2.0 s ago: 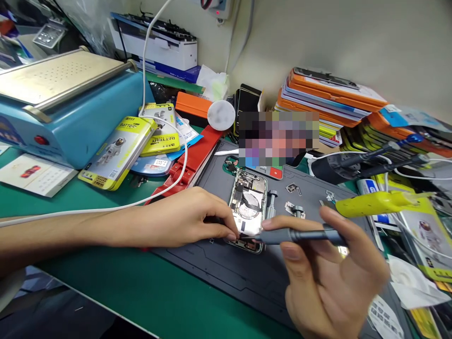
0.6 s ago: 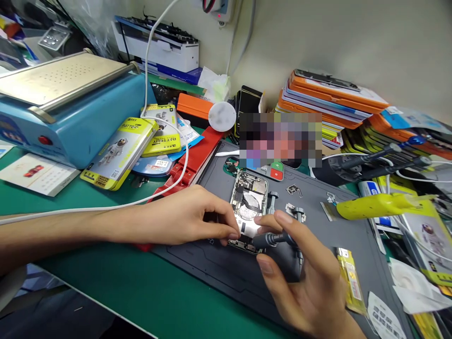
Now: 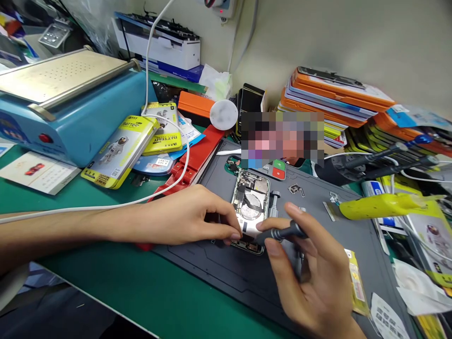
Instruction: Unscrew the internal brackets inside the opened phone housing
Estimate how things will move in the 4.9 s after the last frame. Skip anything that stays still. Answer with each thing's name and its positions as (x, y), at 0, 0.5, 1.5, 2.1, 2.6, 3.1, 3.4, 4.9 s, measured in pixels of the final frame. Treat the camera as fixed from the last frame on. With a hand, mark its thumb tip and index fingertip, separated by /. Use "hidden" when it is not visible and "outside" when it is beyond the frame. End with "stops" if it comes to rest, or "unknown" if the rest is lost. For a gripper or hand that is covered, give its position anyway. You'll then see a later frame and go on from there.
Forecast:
gray precision screwdriver: (277, 234) (292, 234) (289, 235) (283, 236) (289, 235) (289, 235) (287, 240) (285, 239)
left hand: (240, 237)/(239, 243) (242, 247)/(239, 248) (214, 250)/(225, 256) (222, 251)/(227, 254) (233, 270)/(226, 266) (235, 268)/(229, 268) (242, 272)/(246, 270) (239, 270)/(228, 268)
right hand: (269, 244)/(294, 207) (286, 236)/(315, 197) (280, 245)/(298, 213) (285, 250)/(293, 213) (286, 245)/(303, 209) (294, 244)/(289, 211) (302, 247)/(287, 214) (277, 236)/(277, 210)

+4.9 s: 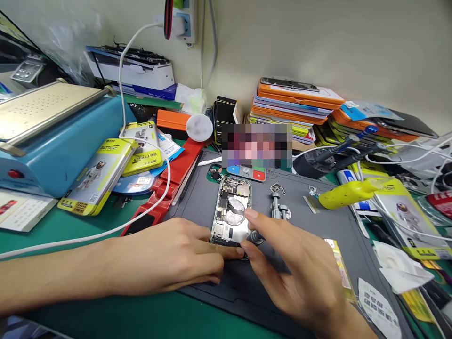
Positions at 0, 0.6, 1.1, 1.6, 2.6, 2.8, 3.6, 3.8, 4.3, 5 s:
gray precision screwdriver: (256, 237) (292, 239) (269, 225) (266, 226) (266, 217) (266, 216) (259, 219) (258, 218) stops
left hand: (222, 276)/(214, 278) (223, 240)/(209, 249) (222, 237)/(225, 239) (223, 238)/(227, 242) (223, 234)/(231, 239) (223, 235)/(231, 240) (223, 238)/(230, 245) (224, 237)/(231, 247) (223, 243)/(230, 251) (221, 246)/(230, 254)
right hand: (253, 236)/(243, 211) (249, 244)/(253, 208) (275, 221)/(285, 196) (270, 226)/(282, 201) (271, 210)/(280, 191) (269, 211)/(277, 192) (265, 210)/(272, 190) (265, 210)/(270, 191) (264, 219)/(270, 188) (262, 209)/(263, 189)

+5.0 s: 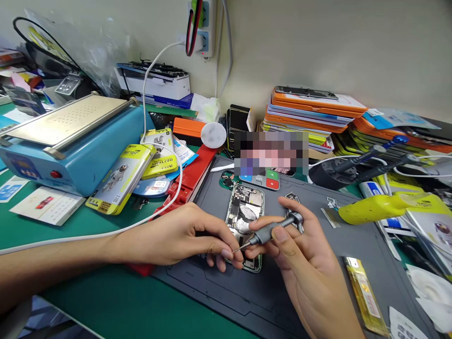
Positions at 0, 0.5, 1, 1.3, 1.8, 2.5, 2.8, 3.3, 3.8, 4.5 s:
gray precision screwdriver: (270, 231) (277, 229) (274, 229) (271, 228) (271, 228) (266, 238) (262, 236) (248, 242) (243, 247) (244, 249)
left hand: (235, 256)/(244, 265) (235, 251)/(244, 261) (234, 249)/(244, 256) (234, 250)/(243, 258) (233, 238)/(239, 247) (229, 205)/(231, 217) (229, 207)/(234, 219) (228, 205)/(232, 218) (232, 204)/(223, 221) (230, 208)/(215, 228)
right hand: (278, 221)/(278, 199) (286, 219)/(286, 197) (281, 217)/(278, 197) (275, 217)/(275, 196) (277, 216)/(276, 197) (253, 244)/(265, 212) (251, 240)/(258, 208) (256, 270)/(246, 230) (271, 260)/(249, 228) (263, 263)/(247, 232)

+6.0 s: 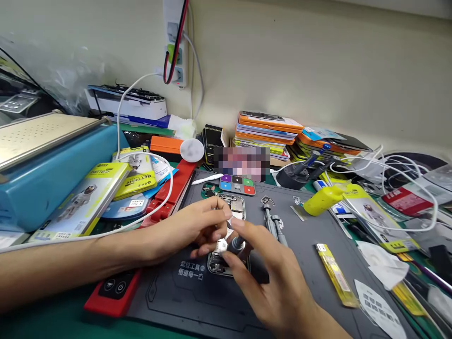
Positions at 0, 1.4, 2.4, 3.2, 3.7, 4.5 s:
gray precision screwdriver: (237, 245) (277, 214) (275, 213) (276, 213) (274, 213) (270, 241)
left hand: (237, 208)/(224, 220) (241, 220)/(239, 230) (245, 220)/(241, 229) (243, 225)/(243, 229) (244, 226)/(242, 229) (226, 199)/(211, 214)
right hand: (235, 252)/(233, 223) (274, 214)/(289, 188) (272, 214)/(288, 186) (273, 212)/(285, 187) (272, 211)/(282, 185) (256, 238)/(272, 215)

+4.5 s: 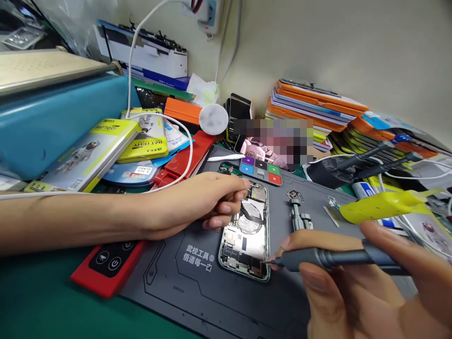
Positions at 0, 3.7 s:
left hand: (256, 187)/(234, 202) (260, 202)/(240, 217)

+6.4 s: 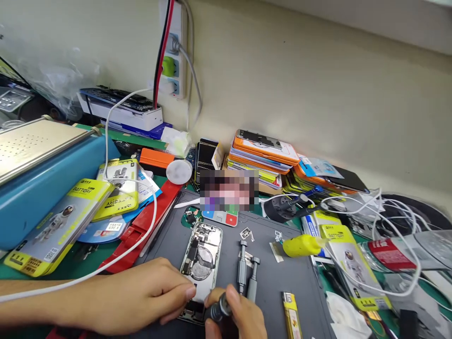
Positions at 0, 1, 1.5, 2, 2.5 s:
gray precision screwdriver: (219, 309) (210, 325) (209, 295) (204, 299) (192, 296)
left hand: (201, 287)/(165, 318) (199, 268)/(170, 294) (197, 253)/(175, 280) (197, 252)/(180, 268) (194, 257)/(176, 274)
right hand: (219, 311)/(222, 286) (200, 335)/(209, 320) (215, 304)/(222, 282) (205, 306)/(210, 286) (197, 303)/(192, 279)

